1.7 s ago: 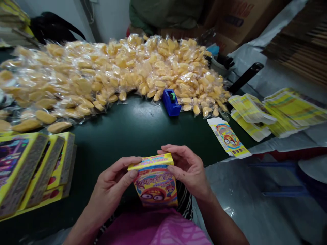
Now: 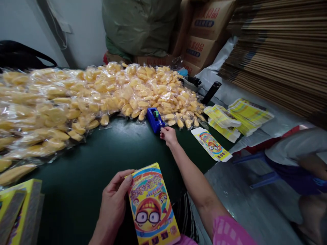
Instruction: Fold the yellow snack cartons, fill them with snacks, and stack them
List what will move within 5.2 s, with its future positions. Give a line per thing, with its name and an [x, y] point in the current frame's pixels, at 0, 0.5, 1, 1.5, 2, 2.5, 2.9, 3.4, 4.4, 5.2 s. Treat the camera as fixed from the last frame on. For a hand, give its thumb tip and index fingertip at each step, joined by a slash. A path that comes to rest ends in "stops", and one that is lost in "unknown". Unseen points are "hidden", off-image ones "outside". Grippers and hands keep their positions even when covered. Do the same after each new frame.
yellow cartoon snack carton: [152, 206] [144, 158] [141, 168] [150, 169] [148, 210] [138, 189] [149, 176] [160, 157] [173, 169] [166, 159]
handful of wrapped yellow snacks: hidden hidden hidden hidden hidden hidden hidden [84, 125] [108, 161] [108, 161]
wrapped yellow snack: hidden hidden hidden hidden hidden hidden hidden hidden [142, 173] [141, 162]
left hand: [133, 174]/[133, 172] [137, 176]/[139, 168] [150, 191]/[165, 193] [146, 191]/[137, 188] [132, 197]/[125, 177] [103, 179]/[93, 164] [135, 131]/[131, 127] [107, 125]/[102, 120] [141, 177]/[145, 174] [139, 167]/[144, 165]
right hand: [161, 125]/[160, 126] [170, 150]/[172, 154] [167, 179]/[167, 177] [149, 165]/[167, 164] [144, 220]/[134, 197] [135, 186]/[137, 174] [158, 153]/[153, 149] [176, 171]/[161, 147] [188, 187]/[177, 158] [176, 175]/[168, 150]

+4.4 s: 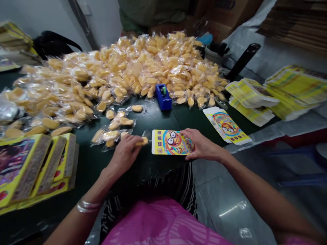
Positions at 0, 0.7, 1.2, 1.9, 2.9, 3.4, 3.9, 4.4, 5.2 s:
yellow cartoon snack carton: [173, 142] [168, 133] [169, 137] [167, 139] [169, 139] [166, 140] [168, 140] [169, 140] [162, 140]
wrapped yellow snack: [143, 141] [143, 132] hidden hidden hidden hidden hidden hidden hidden
wrapped yellow snack: [126, 122] [126, 122] [126, 122] [137, 125] hidden hidden hidden hidden hidden
wrapped yellow snack: hidden hidden hidden hidden [123, 139] [123, 139] [149, 141] [147, 139] hidden
left hand: [141, 143]/[145, 142] [141, 135]/[145, 135] unknown
right hand: [185, 159]/[178, 133] [175, 148]/[171, 125] [178, 152]/[171, 131] [177, 153]/[169, 132] [177, 153]/[169, 132] [176, 153]/[168, 133] [177, 153]/[169, 133] [177, 154]/[169, 133] [170, 153]/[168, 131]

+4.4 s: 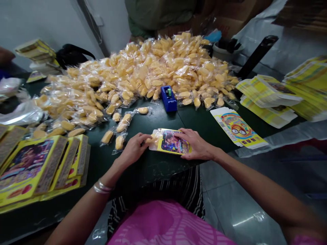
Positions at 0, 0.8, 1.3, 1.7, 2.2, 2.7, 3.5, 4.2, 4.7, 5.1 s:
yellow cartoon snack carton: [173, 142] [166, 142] [161, 159] [153, 193] [152, 200] [153, 206] [157, 208] [155, 199] [155, 200] [154, 204]
left hand: [147, 141]/[150, 138] [162, 131]/[161, 120] [154, 148]/[154, 137] [143, 175]/[142, 164] [141, 171]/[135, 170] [146, 177]/[140, 180] [145, 179]/[148, 172] [146, 170]/[148, 169] [149, 171]/[150, 172] [146, 174]/[147, 178]
right hand: [181, 156]/[173, 135] [174, 156]/[171, 132] [167, 153]/[172, 136] [165, 178]/[166, 164] [167, 169]/[170, 162] [168, 182]/[171, 183] [175, 182]/[174, 175] [168, 183]/[178, 173] [170, 189]/[175, 181] [168, 190]/[168, 174]

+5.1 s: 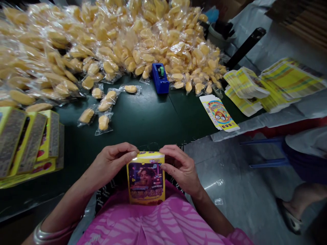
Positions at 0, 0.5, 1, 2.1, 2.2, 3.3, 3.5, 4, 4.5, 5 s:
yellow cartoon snack carton: [147, 178] [146, 179] [142, 157] [140, 143] [140, 141] [136, 112] [142, 119] [133, 112] [134, 123] [132, 128]
left hand: [138, 152]/[138, 157] [137, 160]/[140, 157] [139, 132]/[139, 131] [131, 117]/[133, 118] [131, 117]/[133, 117] [138, 120]/[134, 106] [140, 124]/[139, 111] [139, 127]/[146, 117] [138, 131]/[130, 114] [127, 134]/[121, 117]
right hand: [160, 166]/[161, 151] [158, 161]/[160, 161] [156, 133]/[159, 131] [166, 72]/[166, 74] [166, 76]/[166, 77] [151, 113]/[152, 118] [146, 119]/[148, 125] [147, 119]/[151, 127] [135, 119]/[148, 125] [151, 122]/[158, 106]

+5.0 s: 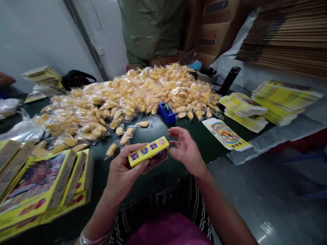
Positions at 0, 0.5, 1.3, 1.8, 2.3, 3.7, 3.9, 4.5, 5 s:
yellow cartoon snack carton: [150, 155] [140, 168] [53, 192] [44, 178] stops
yellow cartoon snack carton: [226, 135] [226, 135] [226, 135] [226, 135] [224, 130] [170, 163] [171, 162] [156, 171] [165, 194]
left hand: [148, 160]/[143, 147] [138, 167]/[130, 141] [73, 210]/[60, 181] [65, 197]/[46, 177] [163, 169]/[164, 158] [156, 156]/[157, 157] [156, 157]/[158, 157] [149, 159]/[143, 150] [149, 168]/[151, 171]
right hand: [165, 149]/[168, 135] [149, 172]/[147, 154] [90, 172]/[94, 163] [153, 148]/[153, 146] [216, 133]/[217, 134] [163, 153]/[159, 153] [161, 159]/[155, 150] [159, 158]/[159, 149] [170, 163]/[169, 162]

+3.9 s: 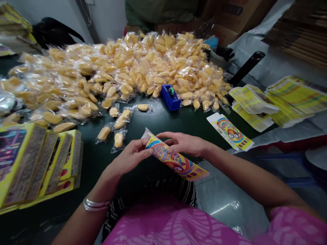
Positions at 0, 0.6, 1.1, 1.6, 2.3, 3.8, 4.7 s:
yellow cartoon snack carton: [175, 158] [153, 161] [171, 194] [182, 196] [183, 200] [168, 198] [155, 177]
left hand: [157, 151]/[159, 150] [148, 150]/[141, 139] [148, 162]/[150, 164] [154, 161]/[151, 158] [167, 157]/[165, 163] [153, 173]/[156, 172] [147, 146]/[150, 145]
right hand: [164, 154]/[155, 140] [161, 152]/[160, 139] [173, 159]/[171, 156] [179, 159]/[179, 157] [183, 157]/[186, 157] [174, 177]/[177, 176] [174, 89]/[174, 90]

